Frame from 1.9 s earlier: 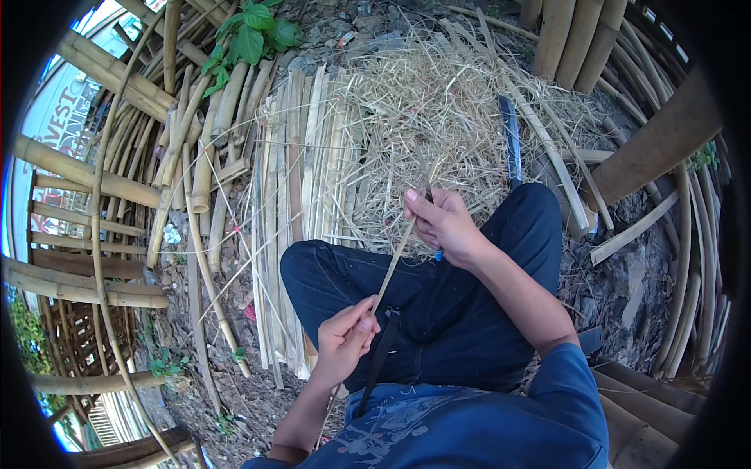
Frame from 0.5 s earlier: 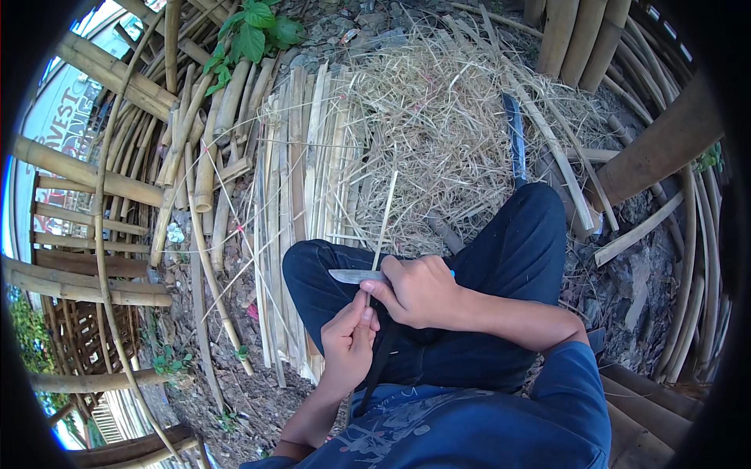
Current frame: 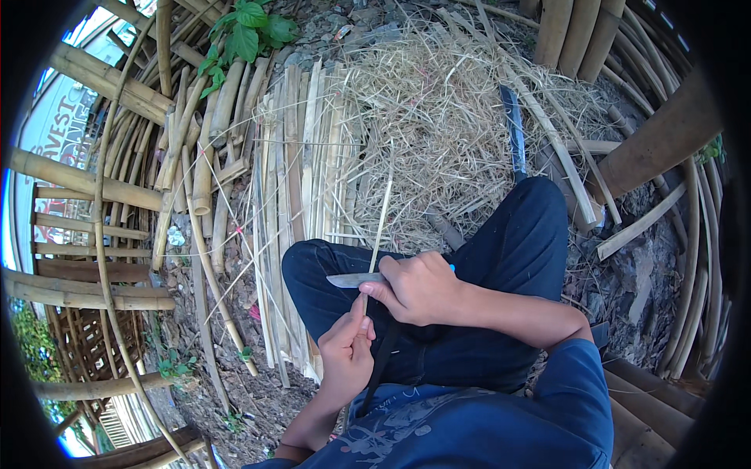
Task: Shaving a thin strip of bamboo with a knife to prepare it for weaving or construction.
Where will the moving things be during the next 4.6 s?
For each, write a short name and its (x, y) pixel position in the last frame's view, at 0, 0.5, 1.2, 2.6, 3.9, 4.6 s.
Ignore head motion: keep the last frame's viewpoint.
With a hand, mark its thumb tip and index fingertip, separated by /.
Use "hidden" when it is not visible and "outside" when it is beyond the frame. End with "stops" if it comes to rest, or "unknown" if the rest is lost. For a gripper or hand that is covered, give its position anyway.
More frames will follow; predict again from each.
thin bamboo strip: (365, 299) (363, 309) (360, 300) (363, 320) (392, 234) (383, 246)
small blue-handled knife: (387, 278) (412, 215) (385, 286) (455, 199) (373, 305) (369, 301)
left hand: (364, 320)/(366, 292) (362, 322)/(366, 298) (357, 313)/(370, 296) (358, 340)/(368, 312) (360, 311)/(369, 320) (355, 316)/(365, 303)
right hand: (367, 289)/(398, 279) (397, 218)/(423, 227) (366, 300)/(394, 284) (430, 162)/(440, 192) (364, 306)/(377, 316) (357, 304)/(367, 316)

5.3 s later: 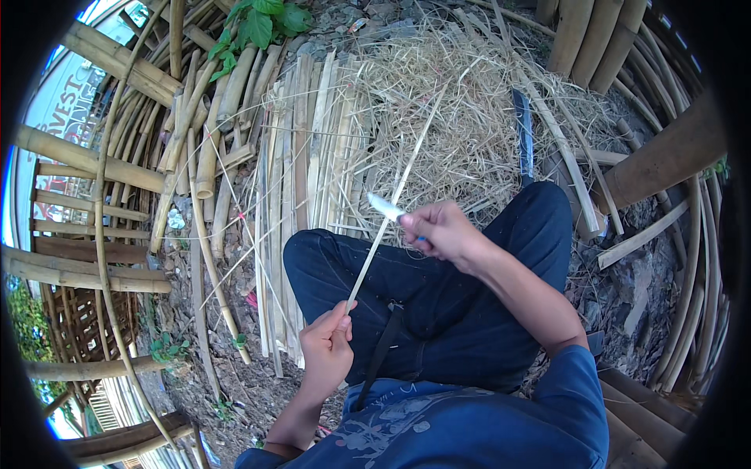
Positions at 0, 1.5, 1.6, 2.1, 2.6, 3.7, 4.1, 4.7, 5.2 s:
thin bamboo strip: (380, 237) (387, 236) (382, 241) (379, 242) (371, 250) (276, 191) (186, 207) (304, 201) (381, 244)
small blue-handled knife: (401, 218) (382, 277) (394, 240) (376, 285) (407, 222) (439, 192) (397, 269) (497, 151) (373, 282)
left hand: (346, 316)/(353, 301) (343, 323)/(354, 304) (339, 331)/(350, 306) (340, 325)/(344, 299) (337, 324)/(343, 300) (286, 262)/(289, 244) (162, 204)/(160, 179) (249, 251)/(256, 240) (361, 300)/(376, 302)
right hand: (397, 221)/(404, 243) (377, 268)/(397, 286) (391, 238)/(406, 258) (365, 280)/(381, 301) (405, 217)/(413, 238) (420, 186)/(419, 198) (366, 286)/(376, 279) (473, 148)/(477, 152) (370, 286)/(378, 300)

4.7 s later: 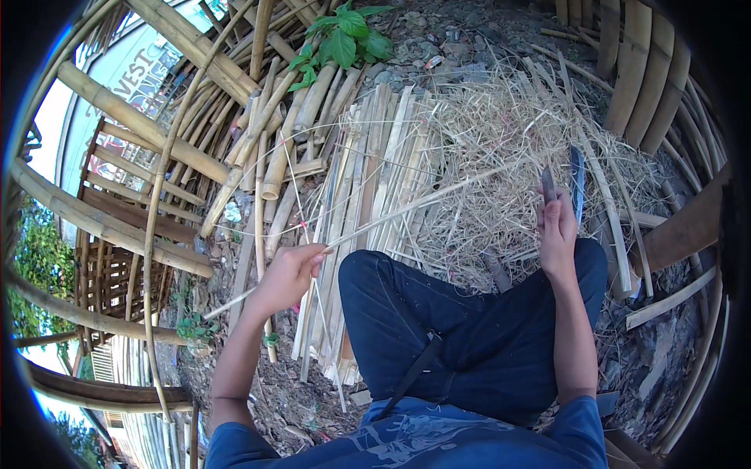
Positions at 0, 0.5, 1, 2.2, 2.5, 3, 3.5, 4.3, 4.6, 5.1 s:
thin bamboo strip: (375, 223) (438, 274) (438, 273) (431, 277) (424, 274) (446, 273) (434, 285) (428, 299) (424, 295) (416, 294)
small blue-handled knife: (550, 205) (425, 305) (424, 311) (463, 262) (454, 280) (452, 286) (462, 275) (443, 278) (425, 302) (471, 274)
left hand: (316, 257)/(324, 248) (411, 320)/(423, 325) (408, 324)/(417, 314) (398, 337)/(410, 335) (411, 301)/(430, 304) (427, 305)/(429, 324) (418, 308)/(421, 328) (408, 335)/(414, 353) (405, 332)/(408, 349) (392, 342)/(396, 362)
right hand: (531, 201)/(534, 205) (422, 309)/(426, 323) (420, 313)/(427, 327) (462, 258)/(463, 272) (441, 286)/(456, 284) (436, 293)/(457, 289) (437, 285)/(468, 276) (444, 267)/(443, 292) (421, 298)/(427, 318) (469, 243)/(456, 263)

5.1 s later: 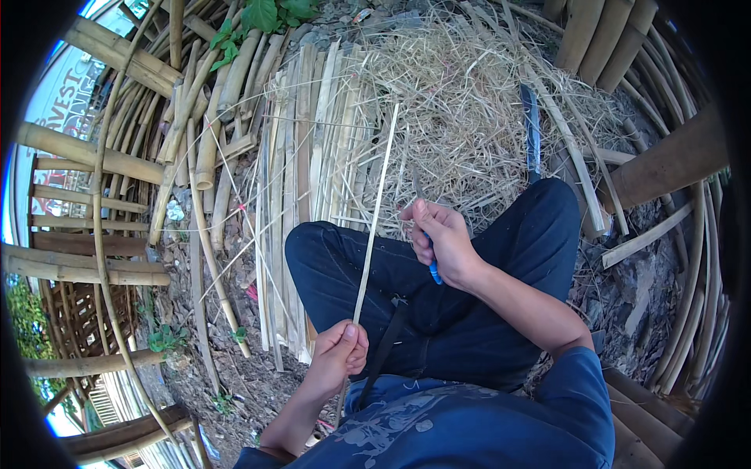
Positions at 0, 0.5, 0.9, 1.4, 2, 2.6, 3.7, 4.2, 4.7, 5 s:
thin bamboo strip: (367, 264) (384, 257) (381, 261) (382, 279) (376, 293) (270, 253) (300, 170) (236, 187) (272, 210) (297, 215)
small blue-handled knife: (426, 232) (398, 244) (398, 277) (417, 225) (425, 205) (483, 209) (370, 273) (445, 182) (434, 191) (446, 200)
left hand: (352, 322)/(362, 343) (370, 294)/(387, 310) (365, 292)/(377, 315) (363, 317)/(373, 339) (360, 336)/(365, 347) (268, 217)/(287, 222) (272, 68)/(285, 64) (138, 152)/(150, 143) (198, 226)/(203, 216) (218, 233)/(224, 222)
right hand: (417, 199)/(407, 223) (396, 244)/(398, 261) (378, 290)/(403, 279) (404, 230)/(425, 233) (425, 201)/(437, 214) (451, 214)/(456, 222) (351, 300)/(348, 304) (421, 185)/(439, 197) (395, 230)/(403, 213) (462, 172)/(439, 171)

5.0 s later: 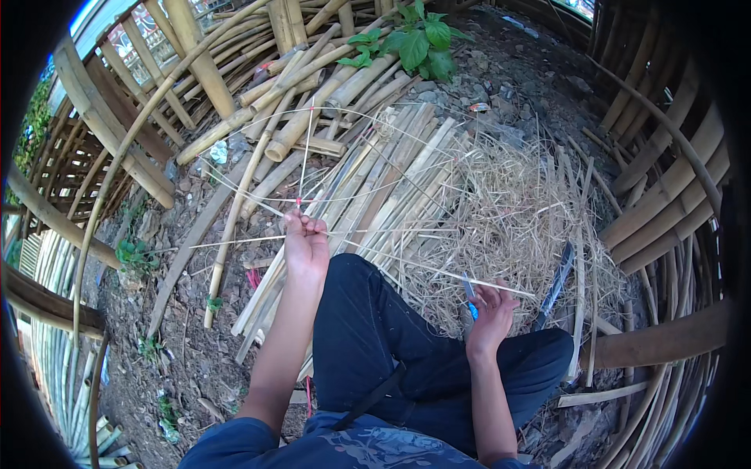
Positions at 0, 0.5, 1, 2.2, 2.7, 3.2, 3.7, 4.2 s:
thin bamboo strip: (366, 249) (429, 288) (411, 315) (376, 309) (378, 362) (382, 341) (366, 288) (406, 292)
left hand: (285, 214)/(297, 208) (275, 215)/(267, 203) (290, 223)/(282, 204) (267, 297)/(266, 292) (257, 292)/(259, 281) (246, 276)/(247, 264) (286, 265)/(294, 248) (360, 273)/(379, 276)
right hand: (514, 294)/(496, 283) (580, 297)/(572, 286) (563, 290)/(554, 286) (542, 298)/(538, 294) (533, 297)/(526, 295) (530, 297)/(518, 297) (531, 303)/(520, 300) (502, 293)/(483, 297)

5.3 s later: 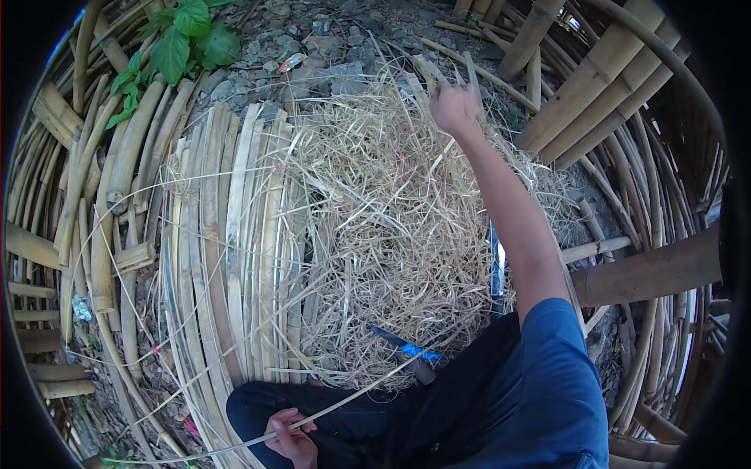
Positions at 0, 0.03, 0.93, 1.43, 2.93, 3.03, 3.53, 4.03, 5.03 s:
thin bamboo strip: (287, 429) (288, 429) (294, 414) (261, 405) (324, 457) (335, 441) (289, 448) (284, 451) (278, 458)
thin pink string: hidden hidden hidden hidden (560, 409) (566, 407) (524, 439) hidden hidden
red-pink plastic ribbon: hidden hidden hidden hidden hidden hidden (564, 407) (508, 341) (604, 379)
left hand: (268, 421)/(291, 412) (269, 422)/(292, 412) (274, 407)/(297, 400) (276, 387)/(288, 379) (222, 426)/(245, 451) (211, 414)/(232, 433) (200, 425)/(215, 433) (199, 428)/(214, 435) (192, 435)/(209, 442)
right hand: (435, 92)/(437, 93) (431, 96)/(432, 94) (446, 36)/(445, 35) unknown

